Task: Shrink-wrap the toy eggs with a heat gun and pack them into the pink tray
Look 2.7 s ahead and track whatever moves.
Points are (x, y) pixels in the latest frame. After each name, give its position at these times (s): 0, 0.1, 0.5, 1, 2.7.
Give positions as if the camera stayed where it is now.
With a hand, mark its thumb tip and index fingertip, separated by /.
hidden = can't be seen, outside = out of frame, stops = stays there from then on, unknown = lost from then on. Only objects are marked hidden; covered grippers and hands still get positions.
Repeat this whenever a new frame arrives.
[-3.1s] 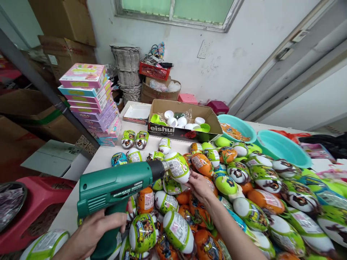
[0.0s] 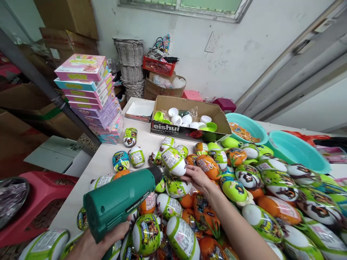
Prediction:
green heat gun: hidden (123, 202) (113, 188) (114, 189) hidden
green and white toy egg: (174, 161) (175, 161) (175, 180) (180, 166) (164, 166)
right hand: (180, 171)/(181, 168) (180, 172)/(180, 169) (188, 171)/(184, 165) (186, 175)/(187, 172) (175, 169)/(177, 160)

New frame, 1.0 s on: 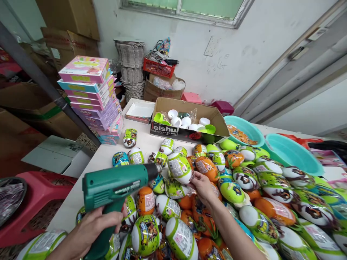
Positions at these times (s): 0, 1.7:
green and white toy egg: (179, 168) (164, 167)
right hand: (185, 176)/(186, 173) (175, 170)/(176, 161)

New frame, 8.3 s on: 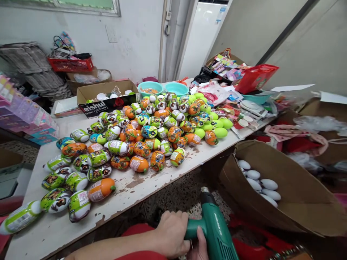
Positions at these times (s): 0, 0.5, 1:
green heat gun: (215, 230) (191, 205) (154, 155)
left hand: (187, 242)/(188, 223) (173, 214)/(176, 201) (161, 168)/(155, 171)

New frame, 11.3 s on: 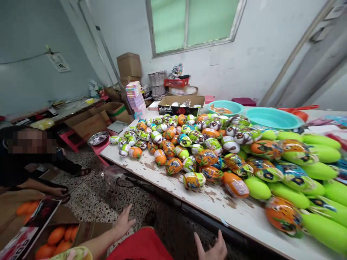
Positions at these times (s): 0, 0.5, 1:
left hand: (134, 219)/(134, 206) (121, 173)/(117, 165) (128, 152)/(125, 148)
right hand: (196, 228)/(219, 226) (169, 186)/(190, 189) (137, 166)/(139, 157)

